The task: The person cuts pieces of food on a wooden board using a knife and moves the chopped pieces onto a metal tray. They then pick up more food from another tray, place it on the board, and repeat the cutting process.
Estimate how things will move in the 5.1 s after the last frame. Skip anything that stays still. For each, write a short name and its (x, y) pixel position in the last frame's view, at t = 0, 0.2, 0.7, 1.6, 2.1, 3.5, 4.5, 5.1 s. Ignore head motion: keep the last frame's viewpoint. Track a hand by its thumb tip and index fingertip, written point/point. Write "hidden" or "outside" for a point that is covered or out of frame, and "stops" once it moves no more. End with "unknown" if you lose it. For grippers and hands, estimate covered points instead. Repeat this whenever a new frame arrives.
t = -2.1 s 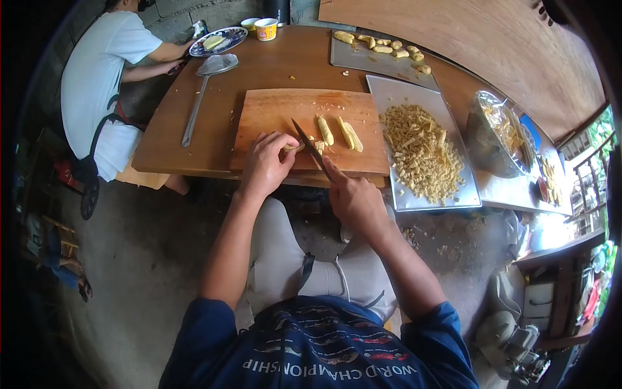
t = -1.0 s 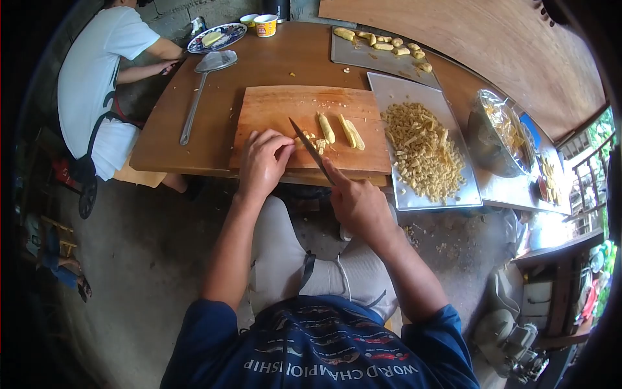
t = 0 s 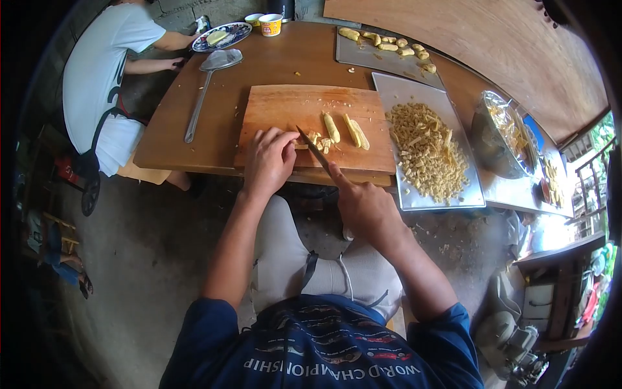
kitchen knife: (322, 159) (323, 159) (327, 161) (312, 151) (308, 156) (393, 178) (469, 287) (469, 295)
peeled banana piece (first): (306, 143) (308, 143) (310, 143) (312, 142) (312, 142) (315, 132) (300, 120) (310, 105)
left hand: (290, 145)/(295, 138) (291, 147)/(297, 139) (293, 147)/(295, 142) (294, 145)/(294, 139) (293, 146)/(289, 138) (320, 136)/(317, 125) (309, 122)/(300, 120) (334, 93)/(330, 97)
right hand: (348, 199)/(338, 165) (347, 193)/(335, 160) (347, 198)/(340, 161) (328, 180)/(322, 149) (324, 191)/(318, 158) (396, 199)/(402, 167) (457, 304)/(472, 288) (463, 303)/(474, 293)

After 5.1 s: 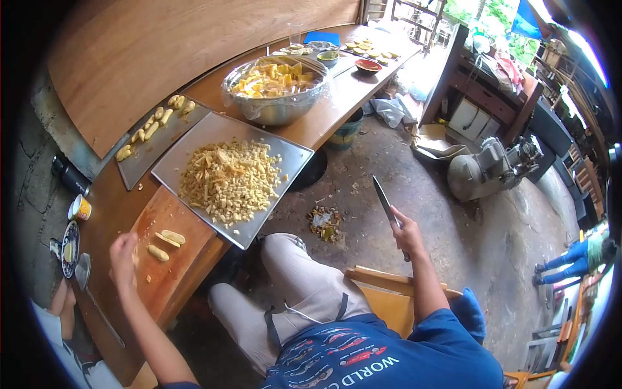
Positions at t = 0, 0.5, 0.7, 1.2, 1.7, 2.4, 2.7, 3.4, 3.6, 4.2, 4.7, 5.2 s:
peeled banana piece (first): (133, 258) (189, 152) (191, 151) hidden hidden hidden hidden hidden hidden hidden hidden hidden
left hand: (134, 234)/(136, 236) (192, 138)/(192, 138) (193, 143)/(194, 137) (201, 139)/(201, 135) (197, 148)/(197, 142) (194, 146)/(193, 138) (140, 228)/(138, 214) (164, 236)/(161, 233) (196, 172)/(199, 163) (201, 168)/(204, 161) (177, 173)/(181, 164) (162, 252)/(153, 252)

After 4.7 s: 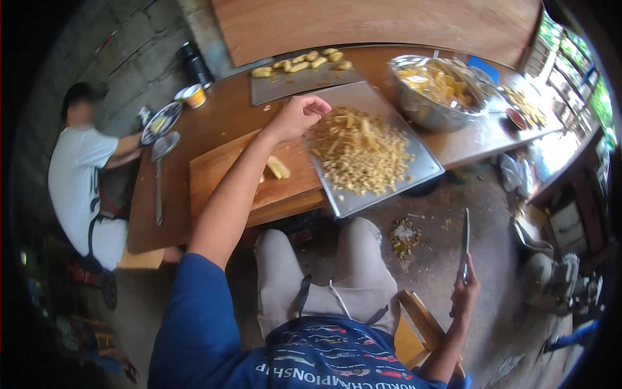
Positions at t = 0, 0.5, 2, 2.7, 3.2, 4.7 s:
kitchen knife: (466, 260) (469, 264) (255, 189) (252, 188) (253, 192) (306, 212)
peeled banana piece (second): (250, 169) (250, 169) (238, 187) (239, 188) (239, 180) (251, 187)
left hand: (317, 116)/(325, 110) (260, 174)/(250, 168) (241, 190)/(239, 183) (241, 190)/(236, 184) (242, 190)/(237, 186) (245, 188)/(248, 182)
right hand: (461, 273)/(470, 255) (466, 274)/(477, 256) (279, 214)/(265, 187) (274, 210)/(262, 183) (277, 217)/(264, 187) (321, 244)/(316, 210)

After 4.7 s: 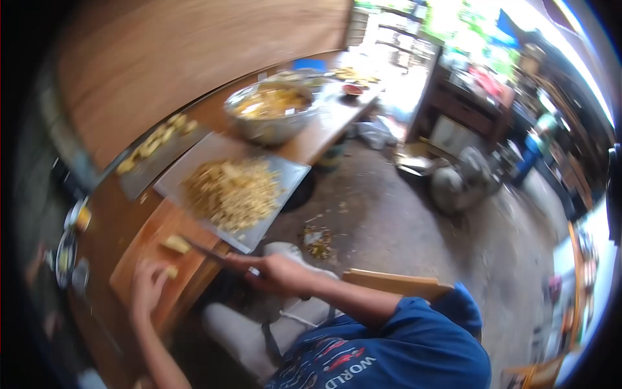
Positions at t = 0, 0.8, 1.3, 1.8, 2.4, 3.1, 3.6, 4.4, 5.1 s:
kitchen knife: (222, 261) (242, 243) (205, 272) (193, 278) (191, 280) (182, 277) (183, 277) (199, 281) (191, 282)
right hand: (250, 277)/(228, 254) (260, 264)/(248, 241) (231, 287)/(208, 265) (227, 298)/(200, 275) (219, 300)/(203, 279) (209, 298)/(196, 278) (211, 299)/(197, 280) (232, 300)/(212, 282) (228, 300)/(202, 278)

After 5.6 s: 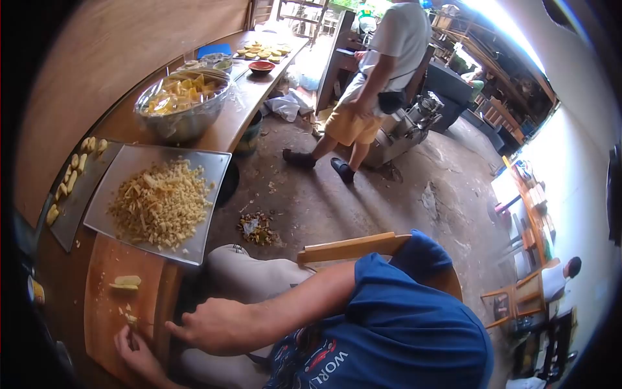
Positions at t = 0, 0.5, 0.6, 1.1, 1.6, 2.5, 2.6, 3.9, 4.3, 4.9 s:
kitchen knife: (160, 326) (145, 326) (143, 325) (156, 305) (153, 319) (149, 321) (147, 321) (149, 321) (149, 324) (150, 330)
peeled banana piece (second): (129, 318) (122, 316) (120, 314) (122, 305) (119, 313) stops
left hand: (130, 332)/(126, 326) (130, 333)/(126, 328) (130, 334)/(126, 329) (130, 318)/(128, 313) (129, 324)/(122, 321) (130, 327)/(124, 326) stops
right hand: (202, 338)/(174, 322) (183, 338)/(157, 320) (179, 337)/(152, 319) (198, 317)/(162, 297) (194, 325)/(162, 312) (186, 326)/(156, 314) (183, 326)/(154, 314) (178, 330)/(165, 320) unknown

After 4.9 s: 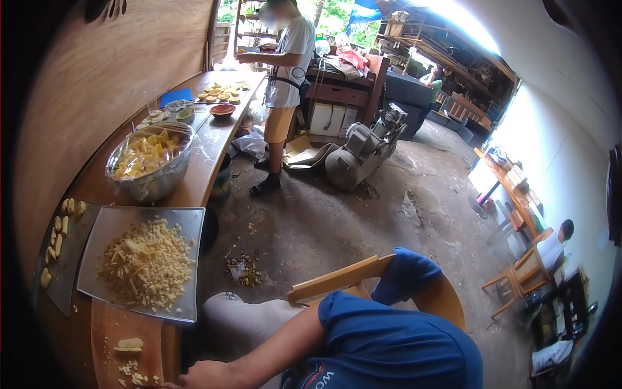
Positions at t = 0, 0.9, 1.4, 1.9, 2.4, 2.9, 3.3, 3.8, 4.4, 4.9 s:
kitchen knife: (162, 386) (165, 379) (163, 378) (158, 366) (174, 327) (182, 316) (187, 299) (217, 264) (231, 253) (226, 252)
peeled banana piece (second): (131, 372) (132, 371) (132, 370) (137, 375) hidden hidden hidden (103, 261) hidden hidden
left hand: (141, 388)/(135, 388) outside/(132, 385) outside/(107, 380) (113, 377)/(108, 369) (137, 350)/(117, 344) (142, 361)/(136, 361) (114, 359)/(112, 361) (99, 247)/(103, 263) (112, 223)/(108, 235) (97, 250)/(94, 244)
right hand: outside/(194, 388) (205, 381)/(179, 372) (195, 377)/(174, 364) (187, 370)/(174, 359) (193, 333)/(183, 326) (199, 322)/(190, 314) (207, 306)/(196, 297) (232, 271)/(224, 262) (242, 258)/(235, 250) (242, 258)/(235, 251)

